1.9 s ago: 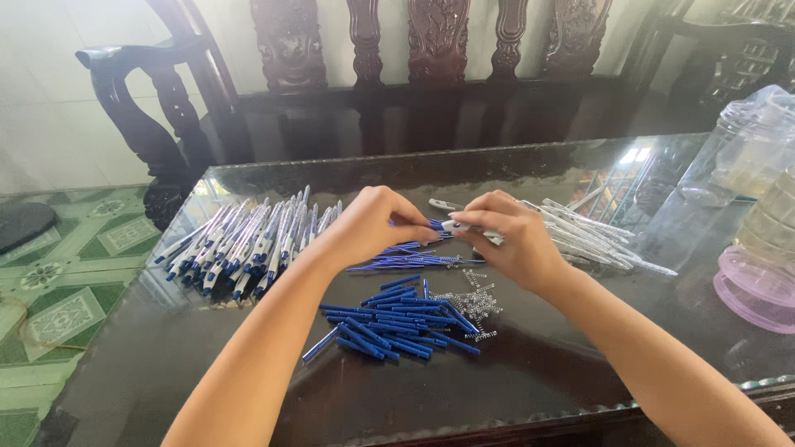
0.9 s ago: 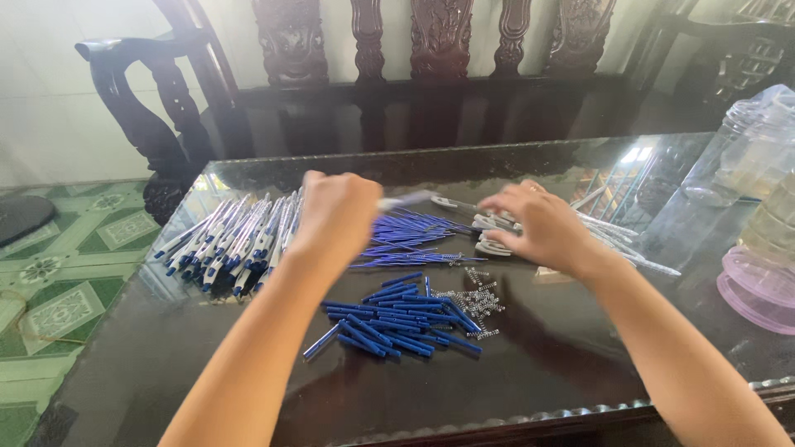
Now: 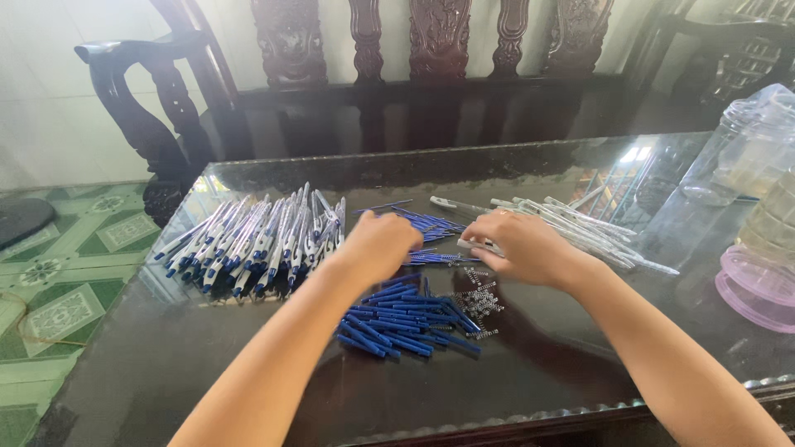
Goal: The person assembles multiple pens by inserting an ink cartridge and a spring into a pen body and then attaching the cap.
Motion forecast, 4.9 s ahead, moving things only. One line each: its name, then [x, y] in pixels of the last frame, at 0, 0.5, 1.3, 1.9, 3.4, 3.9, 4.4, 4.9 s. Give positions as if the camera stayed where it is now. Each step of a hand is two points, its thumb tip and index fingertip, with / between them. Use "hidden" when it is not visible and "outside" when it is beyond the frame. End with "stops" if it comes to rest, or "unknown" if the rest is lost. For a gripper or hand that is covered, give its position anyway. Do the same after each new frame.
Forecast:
white and clear pen body: [487, 248] [485, 254] [489, 239] [489, 242] [497, 237] [497, 234] [486, 230] [486, 236]
left hand: [404, 258]/[406, 250] [393, 249]/[399, 252] [438, 227]/[431, 224] [379, 256]/[378, 256] [397, 252]/[393, 252] [395, 247]/[388, 246] [422, 242]/[429, 230] [437, 238]/[446, 217]
right hand: [479, 256]/[472, 248] [469, 252]/[466, 257] [463, 215]/[458, 239] [468, 241]/[465, 244] [469, 239]/[462, 243] [475, 236]/[464, 240] [465, 239]/[453, 221] [459, 243]/[454, 212]

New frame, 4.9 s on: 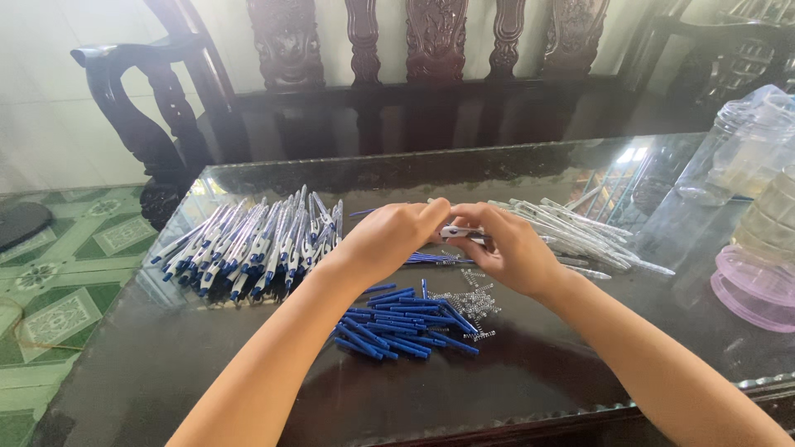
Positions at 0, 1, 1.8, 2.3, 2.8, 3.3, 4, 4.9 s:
left hand: [434, 239]/[442, 218] [245, 248]/[240, 232] [440, 263]/[436, 262] [443, 266]/[442, 261] [442, 259]/[445, 253] [445, 253]/[442, 254] [463, 238]/[457, 237] [393, 253]/[393, 254]
right hand: [455, 244]/[450, 213] [493, 264]/[488, 246] [486, 254]/[478, 250] [482, 260]/[475, 254] [477, 252]/[477, 252] [474, 249]/[480, 250] [466, 251]/[463, 244] [472, 258]/[459, 252]

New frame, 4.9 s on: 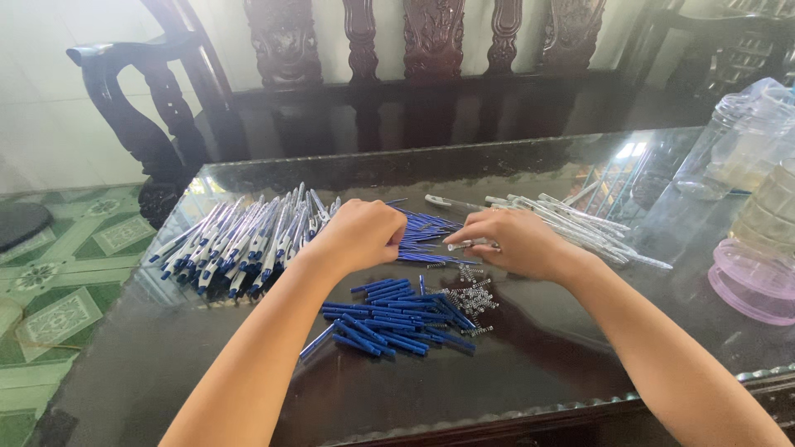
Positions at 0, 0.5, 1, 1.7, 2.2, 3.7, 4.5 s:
left hand: [388, 248]/[388, 249] [418, 248]/[415, 243] [355, 293]/[357, 281] [353, 250]/[355, 245] [365, 251]/[365, 246] [434, 240]/[436, 221] [439, 237]/[451, 203]
right hand: [467, 252]/[455, 247] [453, 254]/[436, 240] [470, 245]/[457, 235] [470, 247]/[455, 242] [468, 248]/[452, 241] [458, 230]/[458, 231] [459, 227]/[460, 234]

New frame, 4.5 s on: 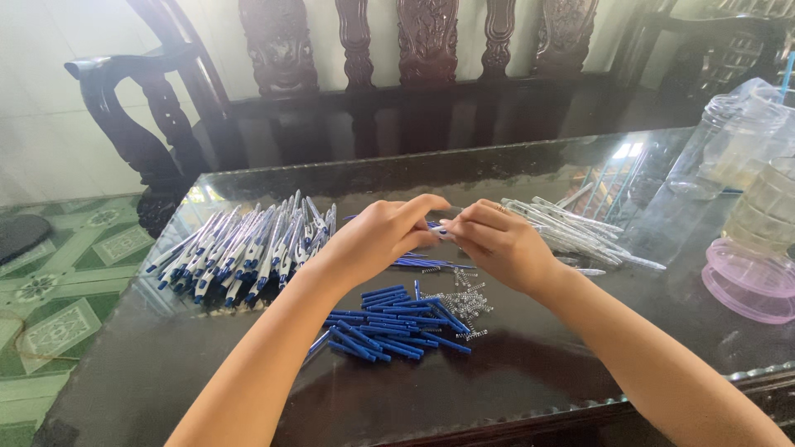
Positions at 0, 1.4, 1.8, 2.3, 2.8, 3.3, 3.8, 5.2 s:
white and clear pen body: hidden [486, 265] [482, 259] [479, 253] [477, 253] [480, 235] [488, 227] [481, 249]
left hand: [434, 241]/[445, 207] [424, 260]/[428, 265] [414, 257]/[430, 253] [422, 252]/[427, 252] [437, 258]/[436, 254] [441, 248]/[447, 228] [450, 258]/[437, 239] [409, 255]/[425, 248]
right hand: [454, 231]/[455, 238] [476, 275]/[473, 273] [467, 254]/[460, 263] [461, 241]/[456, 253] [458, 245]/[455, 255] [465, 234]/[452, 234] [475, 199]/[458, 219] [462, 264]/[446, 256]

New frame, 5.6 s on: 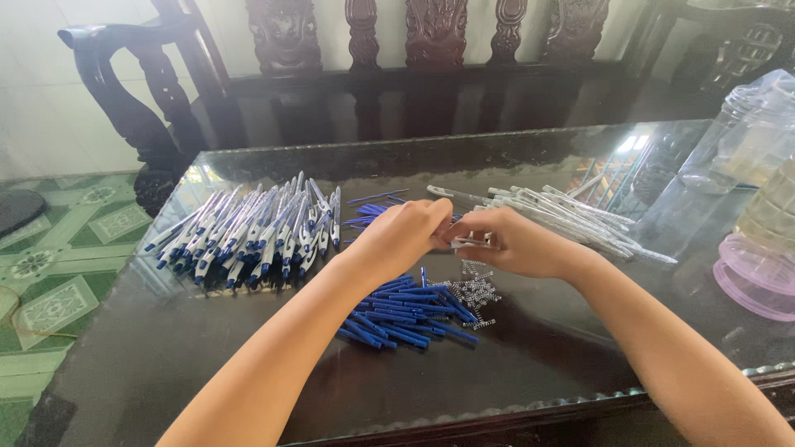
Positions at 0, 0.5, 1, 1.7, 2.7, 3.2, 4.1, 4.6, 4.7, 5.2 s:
white and clear pen body: [484, 243] [492, 235] [489, 242] [488, 244] [478, 233] [474, 234] [470, 204] [460, 206] [459, 211] [301, 172]
blue pen cap: hidden hidden [419, 246] [421, 246] [443, 229] [437, 228] hidden hidden hidden hidden
left hand: [436, 248]/[436, 232] [388, 273]/[380, 270] [386, 257]/[389, 252] [396, 248]/[394, 243] [423, 235]/[419, 233] [440, 245]/[430, 223] [412, 208]/[412, 214] [404, 212]/[396, 211] [422, 220]/[407, 211] [293, 187]/[279, 192]
right hand: [453, 256]/[444, 250] [473, 247]/[457, 241] [464, 253]/[447, 248] [463, 254]/[449, 248] [455, 242]/[438, 209] [458, 238]/[442, 201] [478, 214]/[469, 205] [473, 214]/[465, 205] [470, 215]/[462, 206] [495, 244]/[490, 220]

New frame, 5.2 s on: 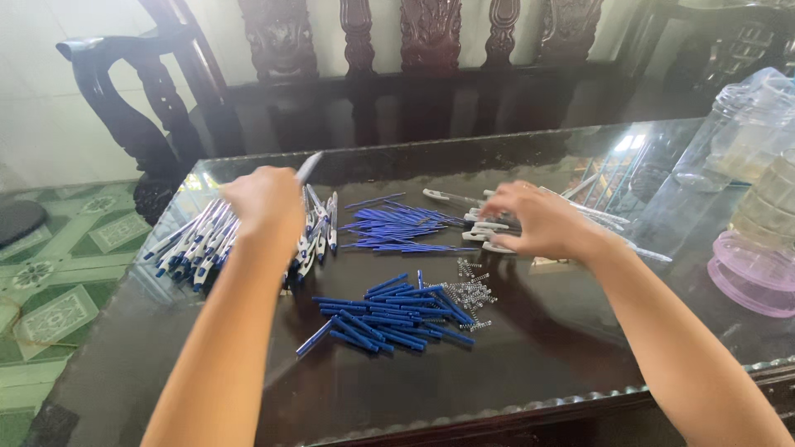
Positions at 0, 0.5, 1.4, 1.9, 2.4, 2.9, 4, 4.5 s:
left hand: [290, 192]/[277, 198] [252, 199]/[251, 201] [445, 264]/[451, 258] [451, 272]/[448, 264] [446, 257]/[443, 254] [419, 250]/[418, 240] [388, 226]/[388, 222] [390, 224]/[394, 224]
right hand: [491, 245]/[486, 221] [497, 254]/[492, 247] [479, 265]/[470, 266] [482, 268]/[476, 265] [479, 264]/[467, 258] [476, 209]/[459, 201] [489, 227]/[469, 235] [487, 226]/[467, 233]

